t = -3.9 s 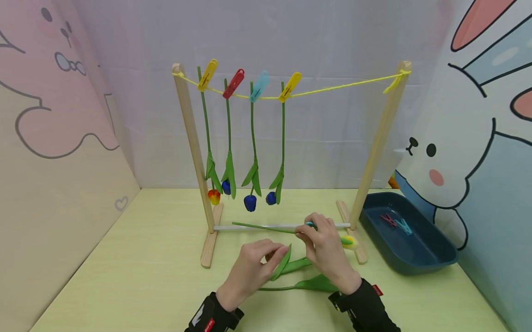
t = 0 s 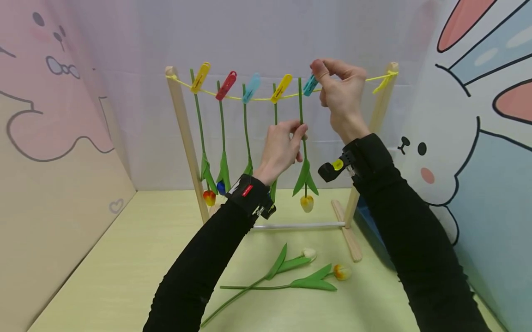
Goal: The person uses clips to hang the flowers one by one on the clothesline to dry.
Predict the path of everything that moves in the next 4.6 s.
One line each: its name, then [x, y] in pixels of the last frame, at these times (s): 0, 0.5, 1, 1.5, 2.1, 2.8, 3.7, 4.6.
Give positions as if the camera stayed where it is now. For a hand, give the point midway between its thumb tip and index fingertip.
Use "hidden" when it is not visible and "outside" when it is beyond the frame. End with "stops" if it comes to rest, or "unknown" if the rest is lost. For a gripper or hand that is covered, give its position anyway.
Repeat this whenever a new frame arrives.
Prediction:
left hand: [307, 132] [307, 131] [306, 131] [306, 129] [297, 194] [268, 254] [270, 264] [270, 266]
right hand: [310, 63] [308, 67] [306, 71] [306, 72] [336, 123] [378, 185] [371, 218] [375, 223]

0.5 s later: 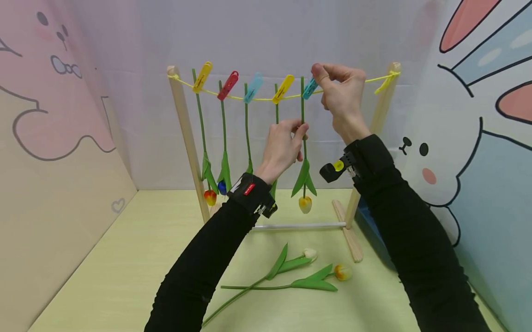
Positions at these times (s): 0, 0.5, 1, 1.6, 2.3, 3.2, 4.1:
left hand: [308, 131] [307, 131] [307, 129] [298, 194] [269, 254] [270, 264] [270, 266]
right hand: [310, 67] [307, 71] [307, 72] [338, 123] [380, 186] [372, 219] [376, 224]

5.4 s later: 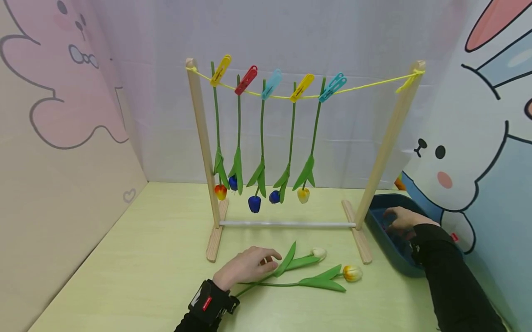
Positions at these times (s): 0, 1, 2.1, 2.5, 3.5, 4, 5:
white tulip: [272, 275] [272, 275] [272, 275] [272, 275] [270, 272] [265, 242] [255, 217]
purple clothespin: hidden hidden [356, 214] [341, 220] [356, 226] [357, 222] [350, 210]
left hand: [278, 264] [278, 264] [277, 276] [272, 274] [266, 276] [263, 244] [254, 220]
right hand: [385, 223] [383, 225] [351, 206] [337, 215] [349, 213] [351, 205] [352, 206]

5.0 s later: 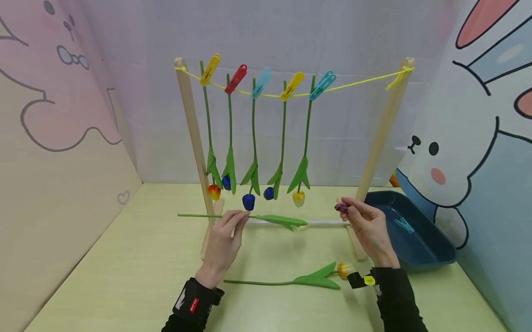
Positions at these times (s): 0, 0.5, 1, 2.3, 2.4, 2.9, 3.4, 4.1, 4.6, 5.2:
white tulip: [248, 217] [235, 217] [228, 219] [251, 220] [256, 217] [286, 199] [307, 185] [325, 168] [328, 156] [331, 144]
purple clothespin: [342, 207] [354, 210] [349, 209] [366, 195] [363, 194] [363, 175] [358, 143] [361, 111] [360, 96] [360, 84]
left hand: [247, 219] [233, 215] [225, 212] [254, 215] [259, 214] [288, 202] [309, 185] [326, 165] [330, 151] [333, 139]
right hand: [345, 203] [357, 200] [357, 199] [374, 194] [373, 191] [373, 166] [365, 133] [364, 100] [360, 86] [363, 70]

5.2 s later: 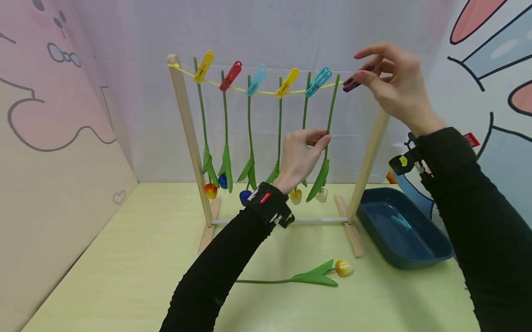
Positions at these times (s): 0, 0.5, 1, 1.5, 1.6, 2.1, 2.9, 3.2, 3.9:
purple clothespin: [356, 80] [354, 74] [351, 71] [348, 75] [347, 76] [343, 80] [341, 82] [344, 79] [344, 79]
left hand: [329, 136] [330, 133] [331, 131] [331, 130] [331, 130] [330, 131] [326, 132] [323, 153] [296, 236]
right hand: [358, 66] [356, 52] [353, 47] [350, 50] [350, 51] [344, 56] [343, 57] [348, 67] [363, 135]

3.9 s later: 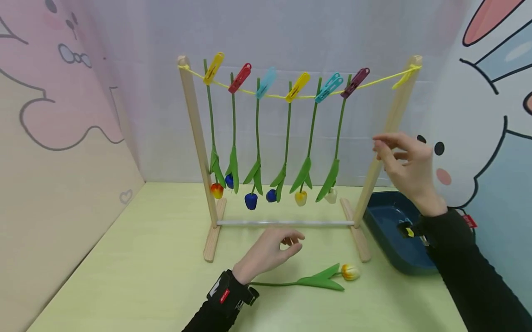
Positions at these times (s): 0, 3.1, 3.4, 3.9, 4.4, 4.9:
light blue clothespin: hidden [409, 209] [401, 203] [359, 202] [356, 210] [359, 206]
left hand: [302, 243] [284, 274] [283, 274] [281, 284] stops
right hand: [375, 141] [407, 206] [396, 203] [356, 202] [351, 208] [354, 204]

